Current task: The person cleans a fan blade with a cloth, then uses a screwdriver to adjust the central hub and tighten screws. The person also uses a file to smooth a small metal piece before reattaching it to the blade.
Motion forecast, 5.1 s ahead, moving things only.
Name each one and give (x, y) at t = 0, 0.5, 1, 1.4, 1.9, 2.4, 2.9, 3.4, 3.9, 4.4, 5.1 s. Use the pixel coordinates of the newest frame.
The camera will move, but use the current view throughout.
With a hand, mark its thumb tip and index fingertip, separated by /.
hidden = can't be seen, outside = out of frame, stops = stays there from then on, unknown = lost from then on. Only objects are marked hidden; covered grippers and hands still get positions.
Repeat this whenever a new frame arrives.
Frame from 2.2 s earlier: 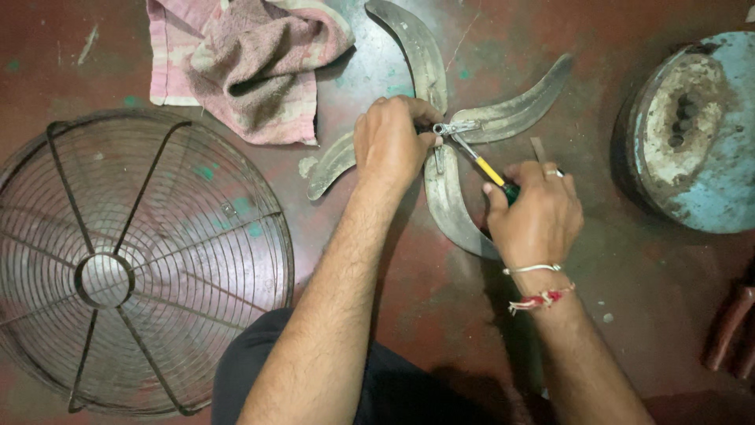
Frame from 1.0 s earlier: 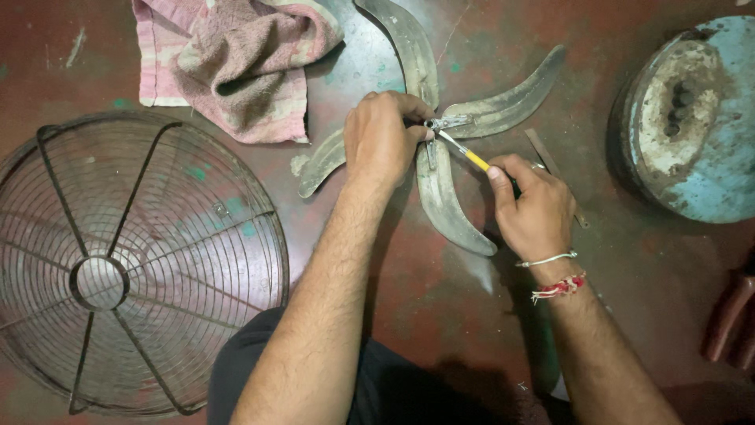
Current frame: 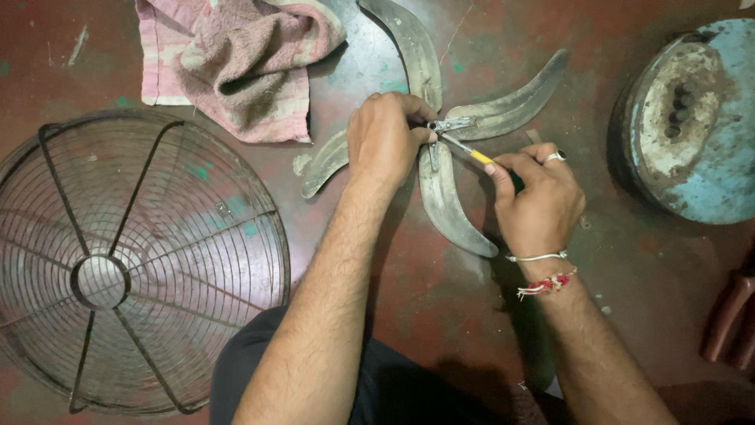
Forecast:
green and yellow screwdriver: (498, 168) (478, 169) hidden hidden hidden hidden hidden hidden hidden hidden hidden
right hand: (491, 167)/(501, 162) (474, 164)/(492, 144) (446, 140)/(450, 132) (446, 138)/(450, 129) (445, 141)/(451, 130) (444, 140)/(447, 130) (445, 143)/(454, 136) (447, 137)/(453, 129) (446, 142)/(449, 132) stops

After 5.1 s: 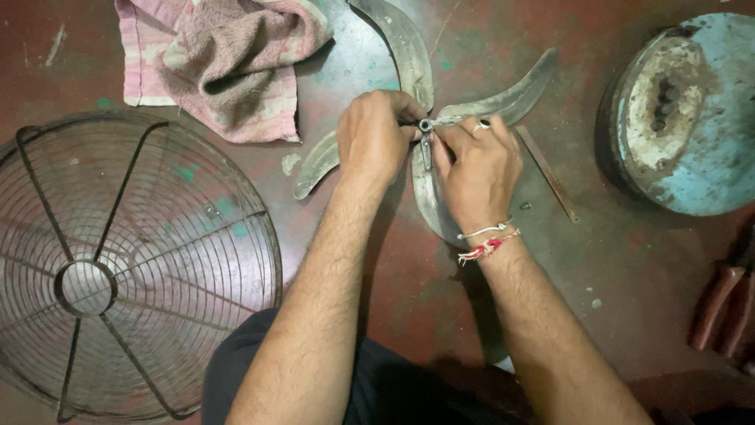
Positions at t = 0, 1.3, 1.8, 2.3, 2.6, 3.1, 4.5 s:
green and yellow screwdriver: hidden hidden (469, 200) (474, 203) (486, 183) (455, 122) (499, 79)
left hand: (419, 133)/(418, 119) (421, 132)/(419, 118) (418, 130)/(420, 115) (418, 130)/(418, 104) (445, 107)/(431, 104) (453, 88)/(448, 102) (415, 134)/(415, 105)
right hand: (434, 138)/(440, 132) (436, 139)/(440, 132) (497, 149)/(499, 141) (469, 204)/(486, 198) (479, 184)/(492, 178) (458, 156)/(475, 137) (516, 52)/(511, 64)

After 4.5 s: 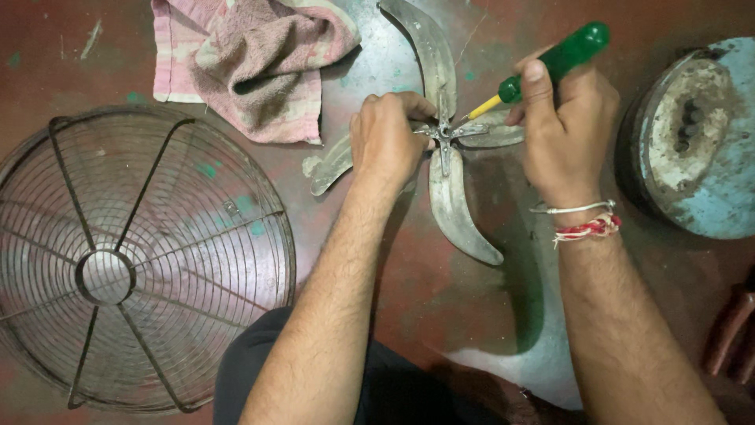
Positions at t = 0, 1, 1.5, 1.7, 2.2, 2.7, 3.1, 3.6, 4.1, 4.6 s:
metal four-blade fan propeller: (445, 133) (443, 135) (442, 134) (441, 135) (442, 134) (444, 134) (442, 135) (439, 135) (437, 138) (424, 136)
green and yellow screwdriver: (514, 89) (478, 94) (505, 91) (495, 99) (508, 112) (505, 102) (494, 107) (483, 121) (530, 119) (578, 123)
left hand: (429, 141)/(430, 113) (430, 142)/(429, 114) (429, 142)/(427, 115) (427, 142)/(427, 115) (428, 142)/(429, 115) (428, 141)/(427, 117) (427, 140)/(427, 114) (422, 137)/(427, 117) (421, 144)/(428, 118) (389, 140)/(416, 110)
right hand: (532, 64)/(526, 76) (443, 96)/(495, 101) (492, 74)/(518, 92) (477, 84)/(503, 102) (499, 97)/(510, 102) (483, 94)/(495, 98) (475, 100)/(493, 103) (465, 113)/(486, 116) (542, 96)/(542, 105) (598, 120)/(600, 119)

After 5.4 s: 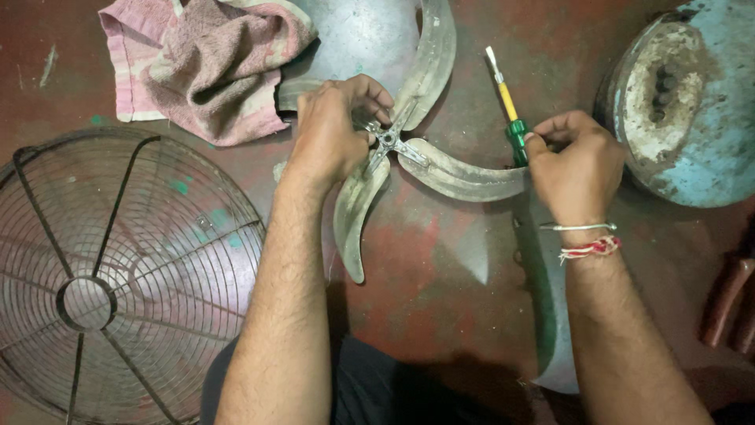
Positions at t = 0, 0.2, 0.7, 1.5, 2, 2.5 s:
left hand: (372, 139)/(384, 107) (382, 136)/(382, 111) (358, 128)/(383, 118) (372, 144)/(376, 130) stops
right hand: (531, 134)/(543, 133) (515, 122)/(526, 122) (426, 139)/(432, 130) (396, 144)/(399, 127) (398, 147)/(397, 133) (398, 149)/(400, 138)

